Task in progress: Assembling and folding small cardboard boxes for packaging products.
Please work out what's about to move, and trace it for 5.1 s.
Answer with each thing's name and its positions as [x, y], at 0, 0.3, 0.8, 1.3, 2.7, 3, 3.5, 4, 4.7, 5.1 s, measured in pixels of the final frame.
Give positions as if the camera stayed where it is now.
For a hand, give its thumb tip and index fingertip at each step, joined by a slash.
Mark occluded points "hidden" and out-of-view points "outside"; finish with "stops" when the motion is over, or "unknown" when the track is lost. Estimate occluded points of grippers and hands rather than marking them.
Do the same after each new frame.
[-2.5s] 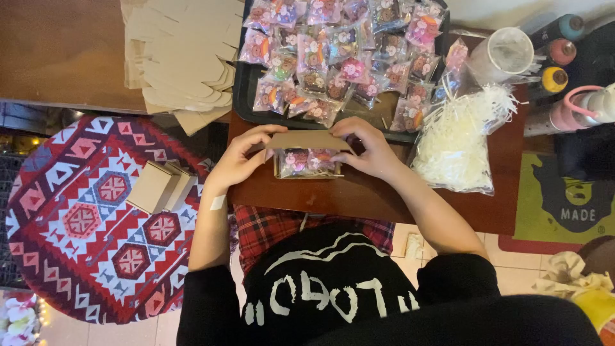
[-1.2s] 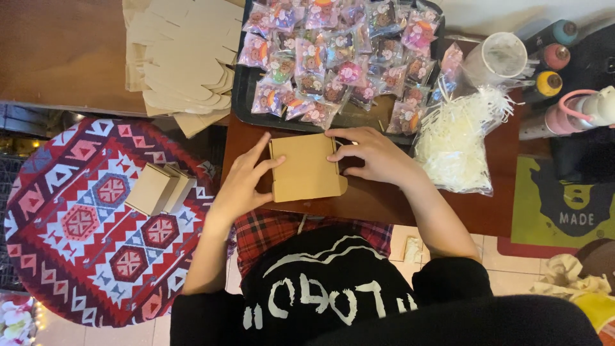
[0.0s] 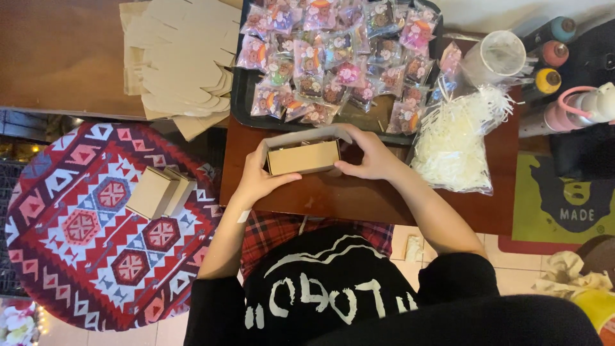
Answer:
small brown cardboard box of candies: [304, 154] [302, 146] [299, 139] [301, 146] [306, 155] [303, 151] [304, 155] [303, 152] [316, 144] [316, 143]
left hand: [301, 176]/[285, 142] [301, 165]/[269, 129] [290, 157]/[257, 122] [291, 165]/[264, 136] [277, 166]/[271, 144] [274, 161]/[265, 153] [270, 160]/[270, 148] [267, 155]/[266, 144] [297, 167]/[283, 141] [297, 164]/[282, 146]
right hand: [337, 165]/[331, 126] [337, 153]/[337, 112] [333, 154]/[336, 114] [336, 159]/[340, 132] [340, 154]/[336, 138] [339, 152]/[335, 135] [339, 154]/[335, 138] [337, 147]/[333, 129] [326, 155]/[333, 143] [326, 154]/[330, 141]

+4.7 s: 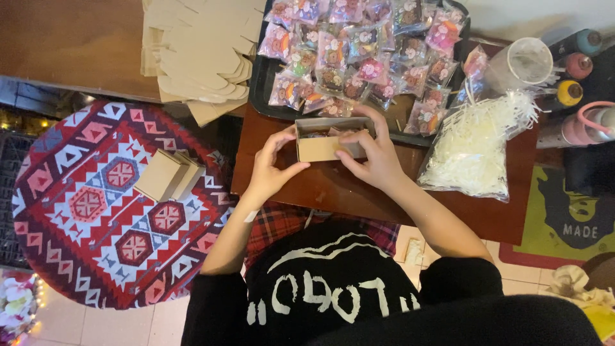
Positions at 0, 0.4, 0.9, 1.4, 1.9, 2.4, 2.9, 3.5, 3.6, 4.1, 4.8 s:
small brown cardboard box of candies: [330, 141] [329, 141] [328, 143] [331, 145] [328, 145] [330, 136] [317, 136] [312, 141] [313, 140] [315, 144] [319, 153]
left hand: [308, 164]/[296, 136] [308, 161]/[294, 142] [309, 159]/[296, 139] [307, 162]/[302, 130] [304, 162]/[295, 129] [303, 151]/[292, 119] [292, 147]/[281, 134] [288, 149]/[279, 131] [289, 148]/[278, 127] [298, 123]/[294, 115] [304, 143]/[299, 134]
right hand: [338, 153]/[347, 142] [338, 152]/[344, 140] [343, 151]/[338, 125] [339, 151]/[366, 121] [338, 164]/[359, 118] [344, 154]/[369, 106] [342, 166]/[350, 118] [351, 159]/[344, 154] [350, 156]/[346, 153] [339, 163]/[345, 148] [340, 153]/[342, 140]

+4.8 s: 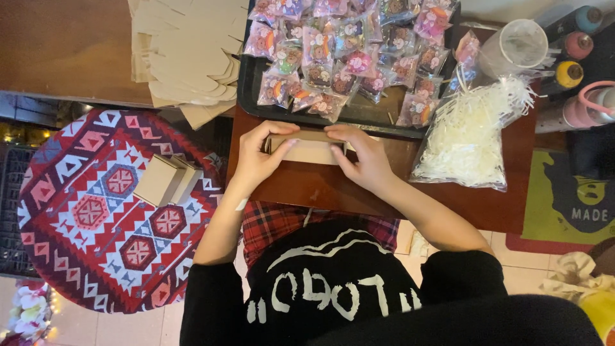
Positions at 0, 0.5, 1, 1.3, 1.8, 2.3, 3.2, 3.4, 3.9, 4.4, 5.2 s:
small brown cardboard box of candies: [309, 149] [306, 150] [297, 146] [296, 141] [299, 143] [295, 145] [294, 149] [292, 147] [293, 149] [325, 139] [333, 149]
left hand: [294, 139]/[289, 131] [294, 168]/[291, 163] [280, 175]/[279, 158] [287, 158]/[270, 146] [291, 150]/[275, 139] [285, 170]/[280, 164] [263, 174]/[258, 164] [262, 170]/[255, 160] [263, 174]/[258, 160] [313, 165]/[295, 101] [342, 171]/[332, 125]
right hand: [331, 148]/[332, 134] [341, 155]/[334, 158] [320, 175]/[311, 160] [316, 163]/[321, 156] [317, 156]/[322, 143] [316, 176]/[316, 168] [324, 191]/[308, 154] [323, 188]/[309, 151] [325, 183]/[308, 154] [343, 152]/[339, 127] [347, 150]/[341, 145]

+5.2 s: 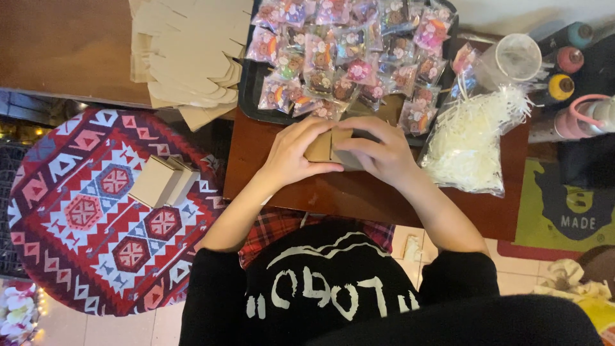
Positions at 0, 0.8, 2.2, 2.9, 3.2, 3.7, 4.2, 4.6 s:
small brown cardboard box of candies: [332, 147] [318, 133] [310, 127] [317, 127] [322, 135] [331, 141] stops
left hand: [341, 169]/[332, 124] [301, 132]/[291, 99] [292, 123]/[278, 105] [305, 135]/[279, 114] [323, 152]/[299, 125] [335, 156]/[322, 133] [334, 158]/[334, 131] [335, 161]/[331, 133]
right hand: [347, 148]/[341, 142] [364, 136]/[350, 120] [346, 145]/[352, 132] [341, 148]/[343, 103] [335, 152]/[351, 114] [338, 158]/[325, 143] [339, 159]/[332, 144] [338, 161]/[334, 149]

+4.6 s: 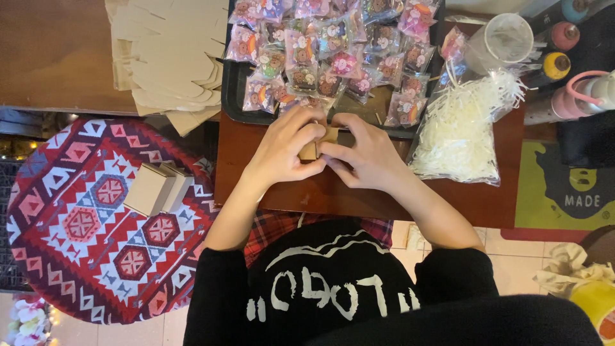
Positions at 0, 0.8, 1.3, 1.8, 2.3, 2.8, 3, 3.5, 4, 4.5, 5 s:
small brown cardboard box of candies: [324, 142] [318, 143] [316, 134] [302, 128] [298, 136] [298, 137] [299, 135] [311, 134] [311, 139] [308, 140] [304, 131]
left hand: [325, 160]/[319, 133] [322, 150]/[309, 134] [314, 142]/[296, 112] [282, 121]/[267, 96] [288, 142]/[267, 114] [288, 154]/[268, 130] [297, 154]/[273, 114] [300, 136]/[282, 105] [300, 175]/[279, 104] [296, 173]/[283, 112] [295, 163]/[268, 105]
right hand: [329, 160]/[323, 148] [329, 159]/[322, 145] [341, 148]/[339, 101] [327, 154]/[331, 93] [327, 148]/[326, 111] [329, 151]/[329, 133] [327, 147]/[326, 119] [325, 164]/[336, 89] [326, 171]/[345, 85] [324, 170]/[344, 91] [328, 161]/[349, 88]

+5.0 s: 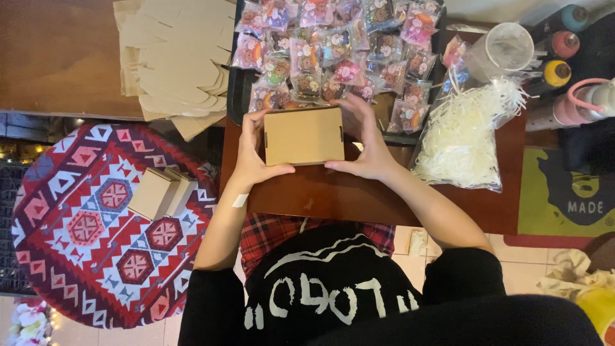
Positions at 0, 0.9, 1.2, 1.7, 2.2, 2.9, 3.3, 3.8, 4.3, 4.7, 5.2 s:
small brown cardboard box of candies: [304, 136] [301, 146] [307, 138] [309, 144] [309, 139] [295, 146] [274, 145] [273, 145] [273, 151] stops
flat die-cut cardboard box blank: [185, 44] [185, 44] [185, 44] [185, 44] [185, 44] [185, 44] [185, 44] [185, 44] [185, 44] [179, 40] [168, 29]
left hand: [295, 168]/[269, 110] [301, 174]/[274, 147] [294, 173]/[267, 101] [305, 176]/[282, 118] [305, 173]/[277, 105] [291, 177]/[267, 118] [260, 175]/[230, 129] [273, 169]/[238, 136] [207, 110]/[198, 99] [214, 103]/[180, 79] [185, 89]/[181, 88]
right hand: [327, 166]/[349, 96] [329, 156]/[318, 124] [333, 167]/[333, 138] [324, 170]/[334, 116] [325, 169]/[341, 102] [319, 174]/[314, 119] [313, 169]/[308, 130] [310, 165]/[302, 135] [301, 127]/[294, 99] [235, 92]/[229, 70] [223, 72]/[210, 43]

